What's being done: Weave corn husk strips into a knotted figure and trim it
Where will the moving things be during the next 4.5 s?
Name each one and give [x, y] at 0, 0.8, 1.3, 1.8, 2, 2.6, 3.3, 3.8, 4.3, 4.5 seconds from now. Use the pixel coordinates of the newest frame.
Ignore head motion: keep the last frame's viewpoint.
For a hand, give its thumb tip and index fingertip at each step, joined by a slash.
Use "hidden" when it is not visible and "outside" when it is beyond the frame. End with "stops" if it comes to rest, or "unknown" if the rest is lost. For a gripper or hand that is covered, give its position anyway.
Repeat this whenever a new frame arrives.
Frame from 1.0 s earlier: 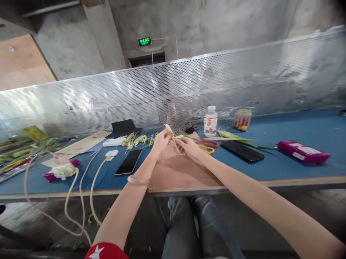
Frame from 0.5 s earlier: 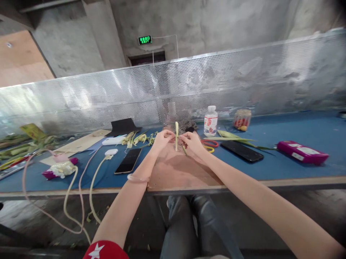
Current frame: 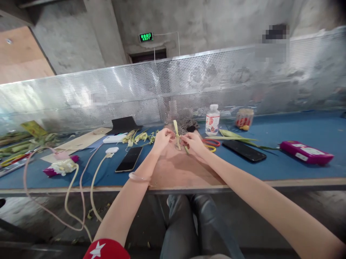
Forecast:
long rolled corn husk strip: [184, 145] [184, 143] [184, 144] [184, 144] [184, 144] [176, 137] [177, 142] [185, 144] stops
short pale corn husk strip: [176, 132] [186, 130] [187, 131] [188, 130] [187, 129] [182, 135] [178, 135] [165, 134] [168, 145] [167, 144]
left hand: [173, 133]/[173, 134] [181, 140]/[178, 137] [181, 142]/[181, 140] [181, 140]/[181, 140] [180, 140]/[179, 139] [176, 135]/[177, 137] [175, 134]/[174, 138] [169, 132]/[167, 134] [168, 138]/[164, 132] [172, 135]/[172, 132]
right hand: [181, 136]/[183, 141] [183, 132]/[184, 135] [185, 132]/[185, 137] [185, 130]/[186, 137] [185, 129]/[185, 136] [178, 141]/[179, 146] [179, 144]/[179, 147] [194, 128]/[190, 132] [186, 142]/[188, 143] [194, 131]/[194, 134]

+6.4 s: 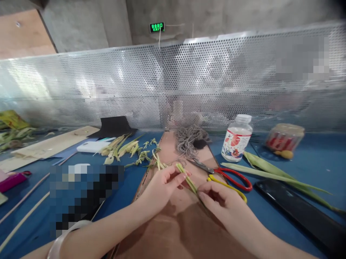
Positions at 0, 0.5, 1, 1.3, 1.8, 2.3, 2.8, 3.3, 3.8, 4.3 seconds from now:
green corn husk leaf: [192, 186] [191, 196] [198, 210] [191, 212] [189, 209] [196, 191] [190, 205] [194, 209] [197, 212] [195, 210]
left hand: [188, 174]/[192, 180] [189, 186]/[193, 186] [195, 209]/[199, 207] [196, 202]/[200, 203] [201, 198]/[199, 202] [192, 195]/[193, 204] [191, 191]/[190, 205] [195, 191]/[203, 200] [197, 188]/[199, 202] [198, 186]/[197, 195]
right hand: [199, 194]/[197, 200] [194, 204]/[195, 206] [195, 191]/[201, 199] [196, 192]/[195, 198] [199, 190]/[198, 197] [199, 191]/[199, 202] [199, 193]/[195, 195] [201, 193]/[195, 192] [203, 199]/[194, 201] [201, 194]/[196, 196]

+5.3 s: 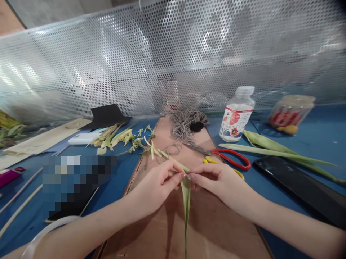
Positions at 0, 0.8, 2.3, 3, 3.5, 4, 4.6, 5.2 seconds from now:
left hand: [186, 174]/[188, 179] [190, 177]/[188, 190] [185, 172]/[187, 184] [188, 172]/[182, 185] [188, 170]/[191, 187] [189, 174]/[186, 189] [191, 176]/[191, 193] [191, 178]/[190, 189]
right hand: [189, 177]/[185, 180] [196, 181]/[191, 187] [190, 179]/[183, 179] [191, 178]/[182, 180] [191, 179]/[181, 179] [193, 182]/[185, 186] [195, 184]/[190, 189] [195, 185]/[188, 189]

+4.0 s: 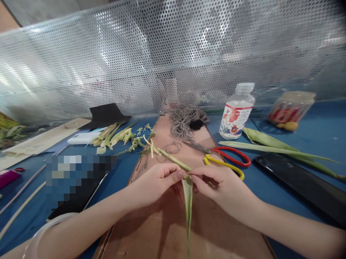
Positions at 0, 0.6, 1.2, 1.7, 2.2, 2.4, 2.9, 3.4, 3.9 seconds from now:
left hand: [189, 172]/[186, 187] [191, 174]/[191, 191] [191, 176]/[190, 187] [191, 176]/[188, 185] [192, 179]/[189, 184] [190, 176]/[188, 184] [188, 174]/[186, 180] [189, 180]/[186, 178] [189, 179]/[184, 170]
right hand: [193, 180]/[185, 184] [195, 182]/[190, 187] [195, 183]/[188, 187] [191, 180]/[188, 181] [193, 180]/[188, 183] [194, 181]/[189, 185] [190, 178]/[185, 178] stops

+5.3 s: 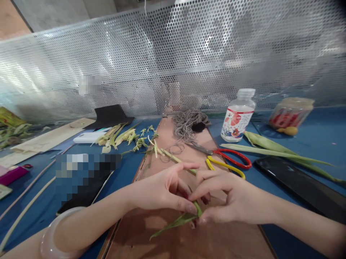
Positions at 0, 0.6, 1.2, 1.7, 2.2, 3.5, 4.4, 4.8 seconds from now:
green corn husk leaf: [188, 216] [186, 190] [191, 188] [190, 185] [190, 182] [191, 180] stops
left hand: [199, 212]/[200, 166] [193, 179]/[187, 159] [194, 176]/[186, 160] [193, 177]/[182, 158] [192, 176]/[182, 159] [192, 172]/[189, 169] [191, 173]/[187, 172] [191, 175]/[187, 170]
right hand: [200, 225]/[189, 208] [194, 177]/[192, 185] [197, 178]/[191, 182] [195, 175]/[190, 177] [191, 181]/[191, 181] [193, 174]/[193, 175] [192, 174]/[190, 176] [191, 175]/[190, 177]

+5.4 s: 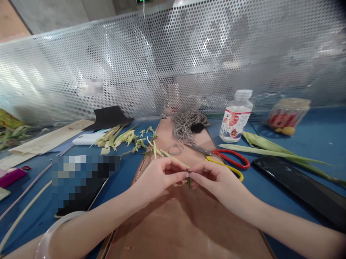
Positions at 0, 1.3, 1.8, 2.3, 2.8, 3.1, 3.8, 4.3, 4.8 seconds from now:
green corn husk leaf: [189, 178] [187, 174] [188, 176] [188, 173] [187, 174] [189, 174] [188, 162] [193, 174] [197, 169]
left hand: [190, 176]/[187, 171] [189, 181]/[189, 171] [188, 176]/[186, 171] [188, 177]/[188, 170] [187, 177]/[189, 173] [189, 179]/[193, 175] [188, 165]/[190, 167] [193, 179]/[193, 182] [149, 147]/[148, 150]
right hand: [190, 174]/[188, 176] [189, 177]/[188, 175] [189, 175]/[188, 173] [190, 175]/[190, 172] [189, 174]/[189, 172] [190, 176]/[193, 171] [199, 168]/[193, 157] [196, 180]/[186, 175] [196, 174]/[197, 173]

